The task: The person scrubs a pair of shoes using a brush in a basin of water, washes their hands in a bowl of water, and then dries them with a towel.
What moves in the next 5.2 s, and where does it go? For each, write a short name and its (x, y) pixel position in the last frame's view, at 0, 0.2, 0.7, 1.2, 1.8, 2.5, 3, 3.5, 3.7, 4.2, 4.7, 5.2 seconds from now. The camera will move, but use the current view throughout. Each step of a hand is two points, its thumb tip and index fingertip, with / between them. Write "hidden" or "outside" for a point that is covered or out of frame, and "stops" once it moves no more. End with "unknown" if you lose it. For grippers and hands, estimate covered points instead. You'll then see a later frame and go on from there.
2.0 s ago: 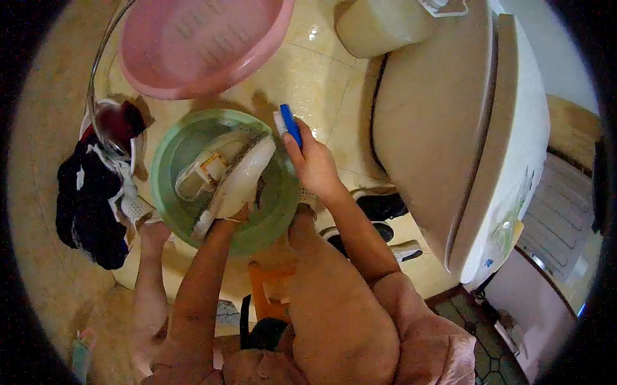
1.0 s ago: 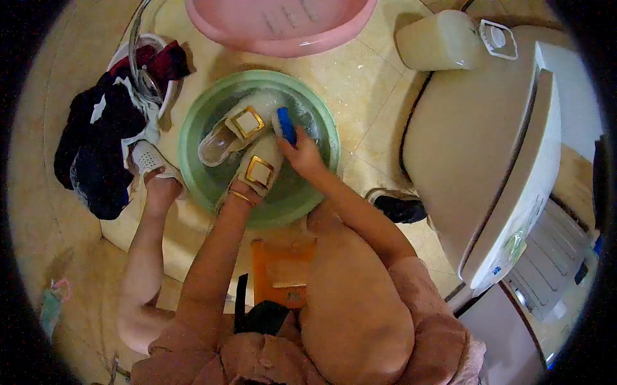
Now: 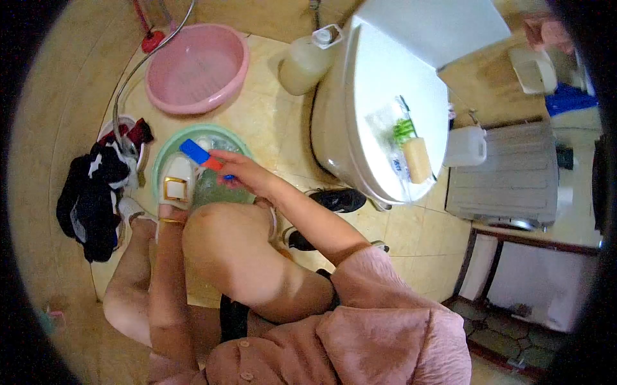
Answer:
blue scrub brush: (202, 157) (172, 156) (145, 159) (139, 226) (175, 158) (211, 235) (186, 237) (175, 172) (169, 212) (172, 167) (172, 189) (181, 181)
white loafer with gold buckle: (181, 197) (171, 202) (142, 217) (154, 230) (163, 220) (183, 211) (169, 212) (184, 216) (165, 215) (175, 221) (169, 221) (171, 224)
right hand: (219, 170)/(209, 153) (190, 176)/(175, 144) (150, 173)/(143, 137) (155, 242)/(142, 215) (179, 176)/(182, 146) (199, 234)/(205, 242) (199, 249)/(188, 225) (179, 187)/(176, 157) (179, 226)/(168, 198) (175, 178)/(174, 149) (178, 206)/(180, 182) (185, 196)/(189, 173)

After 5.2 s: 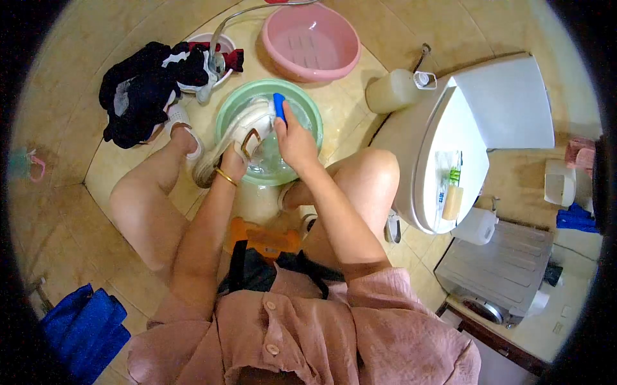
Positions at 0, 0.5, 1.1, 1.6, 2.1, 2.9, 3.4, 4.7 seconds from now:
blue scrub brush: (280, 108) (274, 98) (286, 98) (250, 121) (267, 110) (237, 139) (242, 137) (269, 102)
white loafer with gold buckle: (240, 138) (242, 139) (246, 139) (269, 154) (258, 144) (250, 173) (254, 179) (240, 131)
left hand: (242, 122)/(255, 113) (234, 135)/(247, 128) (237, 127)/(251, 119) (274, 164)/(283, 154) (245, 118)/(236, 103) (259, 144)/(248, 121) (260, 143)/(245, 124) (232, 130)/(265, 131)
right hand: (279, 121)/(287, 107) (277, 103)/(273, 99) (285, 112)/(291, 99) (252, 139)/(250, 140) (249, 133)/(256, 122) (248, 152)/(244, 125) (250, 155)/(249, 131) (250, 132)/(278, 95)

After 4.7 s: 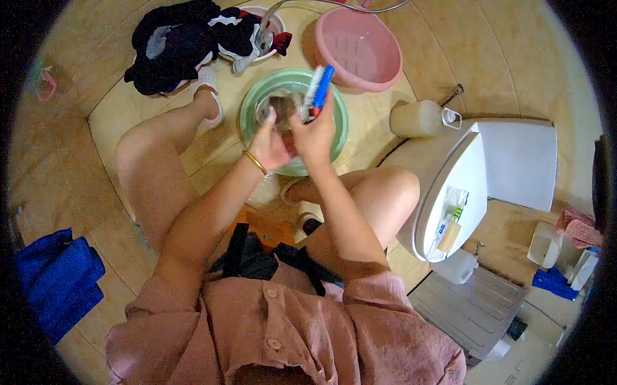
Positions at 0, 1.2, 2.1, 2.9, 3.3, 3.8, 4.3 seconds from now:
blue scrub brush: (321, 92) (270, 130) (305, 74) (311, 70) (322, 66) (316, 74) (294, 103)
white loafer with gold buckle: (280, 111) (248, 103) (285, 101) (287, 104) (295, 107) (289, 100) (283, 99)
left hand: (271, 108)/(302, 119) (249, 98)/(274, 102) (275, 107)/(289, 113) (275, 113)/(290, 117) (280, 117)/(294, 127) (274, 106)/(289, 116) (271, 110)/(281, 114)
right hand: (294, 115)/(331, 89) (270, 154)/(275, 127) (305, 90)/(310, 71) (310, 85)/(317, 68) (320, 85)/(326, 70) (316, 94)/(321, 77) (295, 128)/(299, 107)

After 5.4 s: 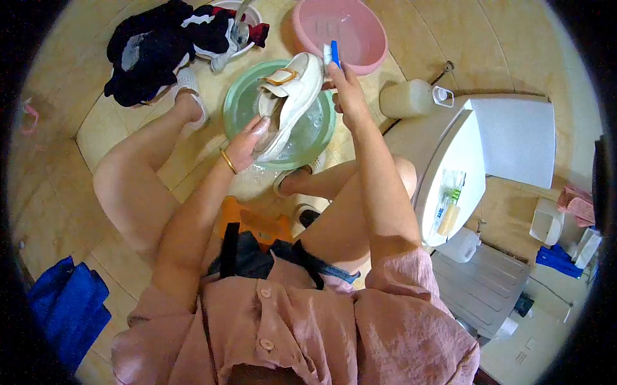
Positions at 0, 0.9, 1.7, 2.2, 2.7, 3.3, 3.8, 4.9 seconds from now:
blue scrub brush: (334, 58) (314, 89) (312, 71) (254, 118) (300, 77) (343, 96) (343, 137) (347, 150)
white loafer with gold buckle: (288, 103) (266, 100) (261, 128) (258, 128) (258, 126) (269, 117) (268, 115) (270, 107)
left hand: (263, 123)/(269, 116) (238, 88)/(270, 81) (290, 129)/(288, 107) (280, 125)/(285, 108) (281, 124)/(288, 121) (258, 105)/(266, 107) (252, 97)/(255, 94) (315, 49)/(314, 48)
right hand: (333, 65)/(331, 63) (303, 108)/(312, 93) (303, 101)/(308, 82) (272, 140)/(273, 112) (305, 102)/(310, 86) (354, 91)/(351, 107) (349, 133)/(350, 132) (337, 34)/(330, 36)

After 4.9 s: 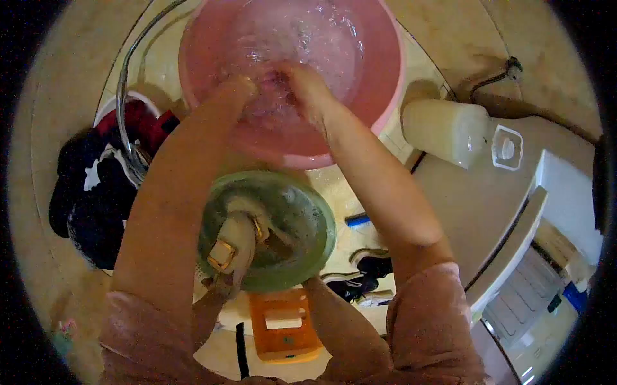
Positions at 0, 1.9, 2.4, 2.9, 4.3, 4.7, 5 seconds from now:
right hand: (281, 61)/(272, 64) outside outside outside outside outside outside/(486, 383)

